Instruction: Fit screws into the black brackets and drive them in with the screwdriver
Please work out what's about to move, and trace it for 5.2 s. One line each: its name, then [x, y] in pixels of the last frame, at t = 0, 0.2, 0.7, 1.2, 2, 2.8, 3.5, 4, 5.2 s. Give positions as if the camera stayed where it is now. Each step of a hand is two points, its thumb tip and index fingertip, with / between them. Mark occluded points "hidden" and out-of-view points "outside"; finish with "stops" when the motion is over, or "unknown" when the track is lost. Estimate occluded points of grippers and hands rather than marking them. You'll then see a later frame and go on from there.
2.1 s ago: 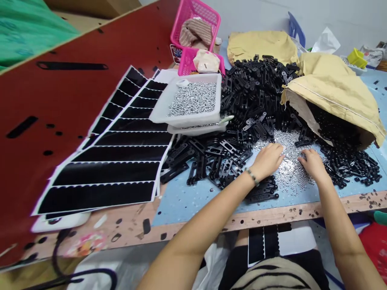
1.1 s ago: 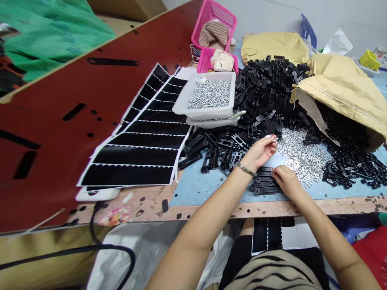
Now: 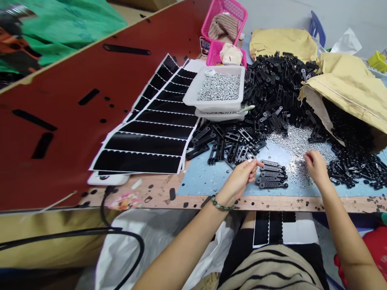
green electric screwdriver: [385, 218] [385, 218] [385, 218] [385, 218] [385, 218] outside outside [340, 161] [329, 163]
left hand: [259, 159]/[263, 167] [266, 172]/[271, 171] [273, 180]/[277, 182] [273, 179]/[275, 184] [278, 182]/[283, 180] [275, 183]/[278, 163] [277, 180]/[276, 155] [275, 188]/[275, 164] [276, 187]/[276, 165]
right hand: [304, 157]/[302, 158] [286, 173]/[280, 173] [282, 174]/[276, 173] [290, 168]/[285, 166] [298, 176]/[294, 174] [282, 187]/[279, 189] outside [305, 154]/[311, 151] [292, 160]/[295, 156]

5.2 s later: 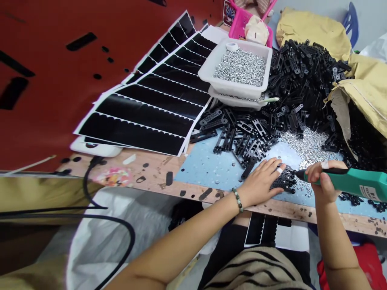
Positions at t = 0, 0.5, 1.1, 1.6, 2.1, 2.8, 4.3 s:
green electric screwdriver: [354, 182] [351, 188] [348, 202] [339, 198] [335, 197] [345, 207] [368, 200]
right hand: [323, 174]/[326, 170] [315, 180]/[318, 176] [316, 191]/[318, 186] [310, 192]/[311, 187] [309, 193]/[310, 187] [318, 199]/[320, 193] [335, 180]/[345, 175]

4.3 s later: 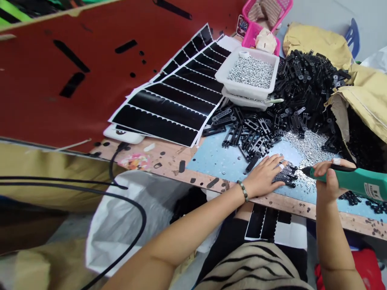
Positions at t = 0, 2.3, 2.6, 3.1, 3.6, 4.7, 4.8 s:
green electric screwdriver: [354, 180] outside outside hidden hidden hidden hidden
partly used black sticker sheet: [276, 226] [273, 239] [276, 244] [276, 240] stops
strip of black sticker pads: hidden [302, 234] [306, 239] [270, 212] [264, 204] [266, 199] [266, 198]
right hand: [329, 170]/[338, 165] [306, 225]/[300, 228] [311, 234]/[307, 233] [287, 230]/[292, 219] [291, 183]/[292, 189] [285, 180]/[286, 186] [285, 180]/[286, 187]

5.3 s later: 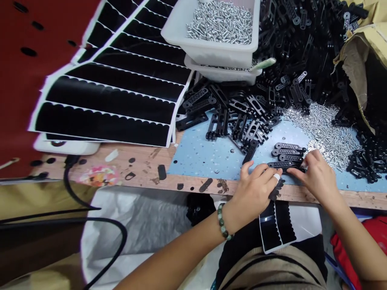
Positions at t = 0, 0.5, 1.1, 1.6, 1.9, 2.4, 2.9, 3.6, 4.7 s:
strip of black sticker pads: [277, 189] [258, 189] [267, 190] [267, 189] [263, 192] [266, 190] [262, 188] [268, 184] hidden
left hand: [270, 184]/[283, 174] [262, 180]/[273, 166] [258, 183]/[277, 170] [258, 183]/[277, 170] [258, 184]/[275, 172] [259, 183]/[276, 171] [265, 180]/[277, 167] [271, 176]/[281, 164] [271, 178]/[287, 166]
right hand: [292, 167]/[302, 168] [295, 168]/[293, 163] [286, 164]/[284, 165] [286, 164]/[285, 165] [287, 164]/[287, 165] [284, 164]/[283, 166] [291, 155]/[288, 146] [300, 161]/[298, 162] [286, 172]/[283, 162]

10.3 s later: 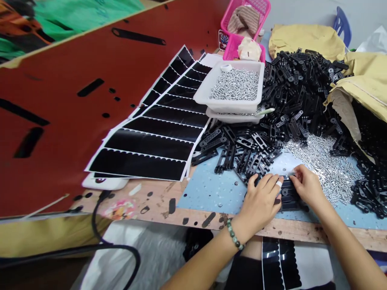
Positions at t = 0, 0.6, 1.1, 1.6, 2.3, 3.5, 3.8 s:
bunch of black brackets: [290, 194] [290, 194] [291, 196] [286, 197] [272, 231] [287, 199] [283, 195]
left hand: [279, 195]/[286, 179] [292, 213]/[284, 172] [290, 213]/[292, 179] [284, 206]/[287, 180] [272, 219]/[277, 224] [292, 230]/[282, 184] [275, 243]/[282, 223]
right hand: [292, 175]/[291, 176] [297, 179]/[291, 175] [294, 192]/[297, 182] [293, 207]/[290, 188] [282, 214]/[276, 194] [291, 217]/[289, 218] [295, 206]/[294, 207]

